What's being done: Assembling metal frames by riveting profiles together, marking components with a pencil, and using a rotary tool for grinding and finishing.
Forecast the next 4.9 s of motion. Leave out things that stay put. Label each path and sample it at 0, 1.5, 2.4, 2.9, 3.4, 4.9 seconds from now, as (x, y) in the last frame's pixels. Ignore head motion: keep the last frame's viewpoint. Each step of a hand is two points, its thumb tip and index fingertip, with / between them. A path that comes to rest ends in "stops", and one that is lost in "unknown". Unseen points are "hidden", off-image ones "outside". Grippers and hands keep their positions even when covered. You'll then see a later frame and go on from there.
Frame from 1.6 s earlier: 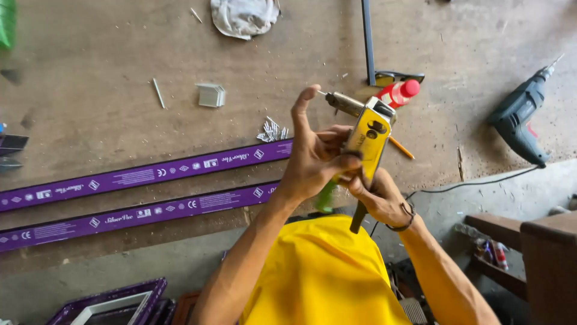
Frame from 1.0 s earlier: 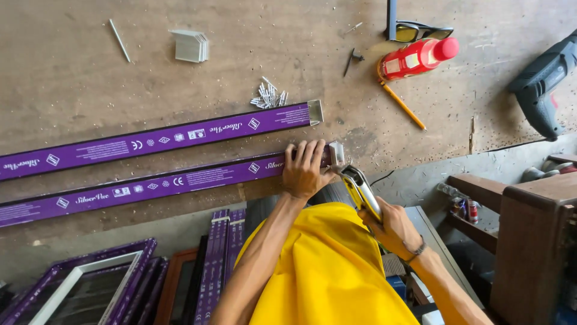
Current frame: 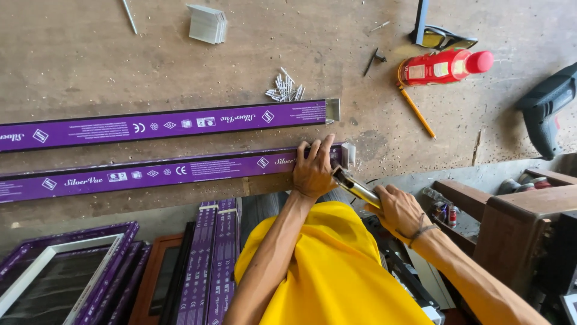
hand rivet gun with green and black grips: (362, 192) (368, 184) (371, 187) (370, 182) (435, 260) (496, 116)
long purple aluminium profile: (173, 172) (170, 172) (173, 171) (174, 171) (165, 171) (119, 154)
long purple aluminium profile: (168, 125) (168, 125) (168, 125) (168, 125) (168, 125) (105, 130)
left hand: (341, 164)/(332, 134) (334, 160)/(326, 135) (335, 160)/(331, 133) (340, 162)/(332, 136) (339, 168)/(337, 142) (186, 146)/(167, 111)
right hand: (370, 209)/(374, 198) (359, 200)/(372, 190) (390, 212)/(376, 186) (363, 195)/(372, 190) (429, 263)/(440, 281) (333, 129)/(332, 102)

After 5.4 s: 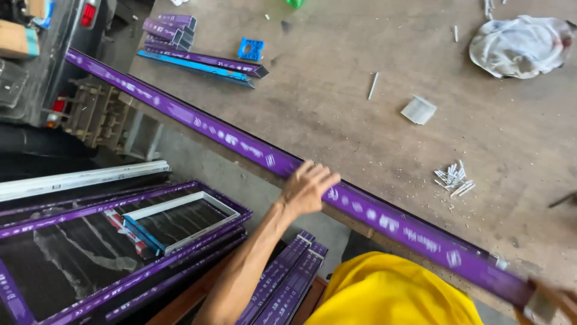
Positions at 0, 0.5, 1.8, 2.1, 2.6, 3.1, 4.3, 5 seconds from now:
long purple aluminium profile: (288, 166) (296, 189) (322, 188) (322, 188) (322, 188) (322, 188) (330, 192) (324, 189)
left hand: (321, 189)/(340, 179) (339, 234)/(344, 203) (436, 175)/(437, 174) (437, 161)/(441, 155) (419, 115)/(403, 97) (498, 285)/(537, 278) (467, 262)/(506, 270) (483, 256)/(505, 274)
right hand: (520, 292)/(530, 260) (464, 281)/(474, 253) outside outside outside (504, 290)/(520, 289) (500, 285)/(507, 285) (499, 287)/(495, 292)

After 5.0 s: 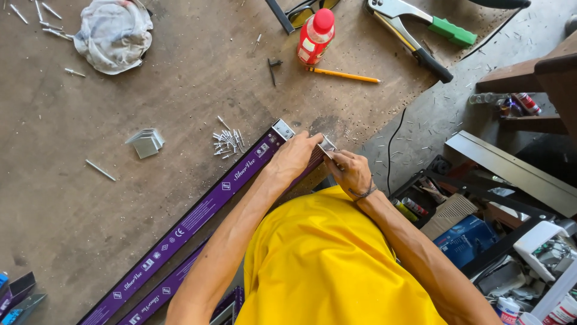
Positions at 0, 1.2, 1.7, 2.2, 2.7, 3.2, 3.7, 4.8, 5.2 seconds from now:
long purple aluminium profile: (188, 270) (186, 273) (180, 280) (183, 274) (179, 275) stops
orange pencil: (345, 75) (345, 75) (345, 75) (345, 75) (406, 111) (340, 170) (337, 169) (343, 172) (351, 175)
right hand: (325, 156)/(328, 161) (329, 161)/(327, 155) (330, 160)/(326, 155) (361, 100)/(364, 84) (397, 130)/(397, 131) (324, 163)/(325, 161) (328, 156)/(327, 162) (328, 160)/(330, 163) (334, 173)/(334, 165)

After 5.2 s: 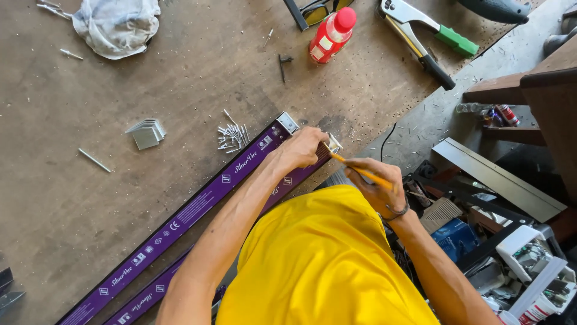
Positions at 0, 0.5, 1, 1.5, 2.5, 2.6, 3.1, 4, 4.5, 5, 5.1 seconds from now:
orange pencil: (362, 172) (348, 156) (346, 157) (343, 157) (341, 158) (344, 158) (356, 167) (350, 167) (353, 164) (347, 159) (345, 158)
right hand: (345, 169)/(346, 161) (333, 156)/(327, 147) (330, 156)/(325, 149) (327, 156)/(323, 148) (326, 156)/(319, 150) (327, 155)/(320, 149) (339, 166)/(334, 157) (334, 166)/(328, 160) (336, 163)/(330, 156) (329, 156)/(325, 149) (328, 156)/(325, 149)

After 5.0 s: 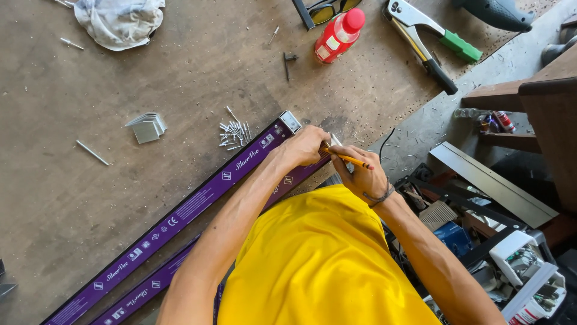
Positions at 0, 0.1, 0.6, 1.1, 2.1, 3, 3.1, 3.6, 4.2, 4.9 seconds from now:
long purple aluminium profile: (173, 269) (173, 269) (173, 270) (175, 269) (210, 236) (225, 217) stops
small aluminium angle bracket: (329, 145) (329, 145) (330, 145) (331, 146) (351, 121) (361, 139) (359, 139) (353, 152) stops
orange pencil: (350, 160) (348, 159) (343, 160) (326, 150) (362, 103) (367, 56) stops
dark teal electric drill: (494, 13) (494, 13) (494, 13) (494, 13) (494, 13) outside outside (506, 143) (420, 167) (413, 167)
left hand: (311, 149)/(333, 147) (311, 149)/(333, 147) (312, 150)/(332, 149) (308, 154)/(324, 151) (331, 145)/(327, 128) (370, 153)/(348, 130) (368, 154)/(349, 135) (357, 163)/(351, 160) (353, 161)/(353, 148) (353, 161)/(353, 148)
right hand: (332, 157)/(328, 149) (331, 156)/(328, 149) (329, 157)/(323, 151) (334, 156)/(339, 153) (361, 115)/(363, 103) outside (519, 3)/outside (512, 180)/(498, 125) (445, 200)/(429, 151) (440, 198)/(422, 152)

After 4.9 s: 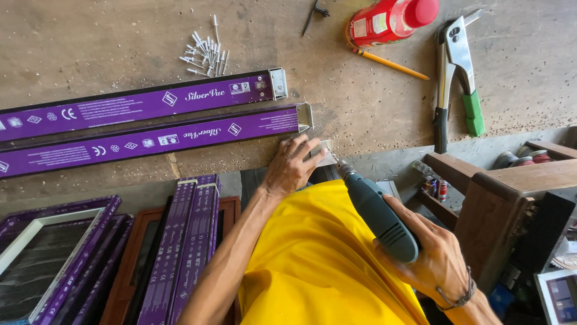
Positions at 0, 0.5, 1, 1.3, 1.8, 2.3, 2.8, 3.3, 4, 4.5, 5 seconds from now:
dark teal electric drill: (379, 215) (377, 214) (376, 217) (379, 221) (386, 222) (376, 219) (375, 218) (366, 205) (357, 196) (361, 194) (363, 194)
right hand: (377, 249)/(388, 197) (379, 247)/(387, 196) (378, 251)/(384, 197) (376, 250)/(385, 196) (381, 254)/(395, 199) (375, 252)/(387, 199) (375, 251)/(386, 198) (373, 232)/(372, 176) (373, 228)/(364, 170) (377, 229)/(366, 170) (376, 231)/(366, 170)

